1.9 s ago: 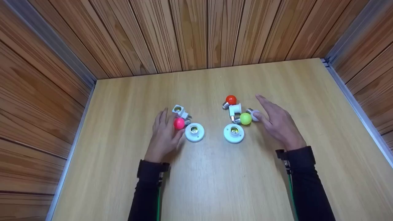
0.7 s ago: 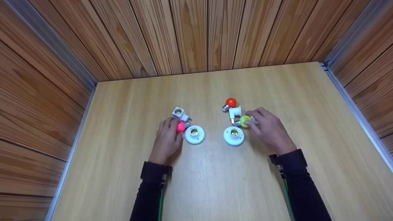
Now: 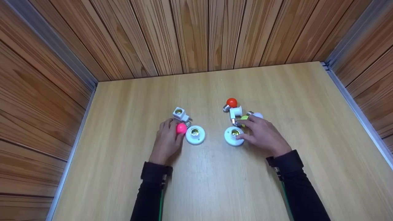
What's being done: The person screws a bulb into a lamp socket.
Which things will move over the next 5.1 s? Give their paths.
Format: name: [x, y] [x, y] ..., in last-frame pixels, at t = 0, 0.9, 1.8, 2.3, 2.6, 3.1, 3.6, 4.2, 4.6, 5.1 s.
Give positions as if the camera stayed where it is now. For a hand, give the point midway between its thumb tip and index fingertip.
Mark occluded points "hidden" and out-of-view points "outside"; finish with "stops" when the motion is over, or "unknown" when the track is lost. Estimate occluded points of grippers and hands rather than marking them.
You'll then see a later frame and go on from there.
pink light bulb: [181, 128] [182, 129] [180, 129] [180, 128] [182, 127] [188, 125] [191, 125] [191, 124] [194, 125] [196, 126]
round white lamp socket: [234, 136] [234, 136] [234, 136] [234, 136] [234, 135] [235, 134] [238, 133] [241, 128] [244, 125] [247, 122]
left hand: [184, 128] [185, 128] [184, 128] [184, 128] [186, 126] [192, 125] [196, 126] [197, 125] [199, 125] [201, 126]
right hand: [239, 131] [235, 138] [236, 138] [236, 138] [236, 138] [237, 134] [240, 132] [243, 130] [245, 127] [247, 125]

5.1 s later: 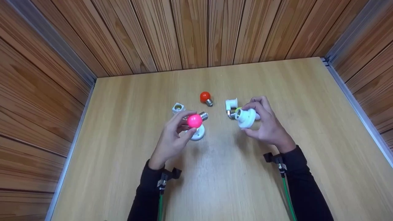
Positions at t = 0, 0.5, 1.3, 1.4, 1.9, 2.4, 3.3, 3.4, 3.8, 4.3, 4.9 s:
pink light bulb: [195, 121] [196, 123] [199, 122] [200, 123] [206, 126] [208, 127] stops
round white lamp socket: [246, 118] [244, 117] [236, 120] [234, 120] [230, 124] [229, 126] stops
left hand: [200, 122] [202, 123] [203, 123] [204, 123] [209, 127] [212, 128] [210, 128] [211, 128] [207, 122] [209, 124] [210, 126]
right hand: [246, 120] [247, 118] [240, 122] [239, 122] [234, 125] [233, 127] stops

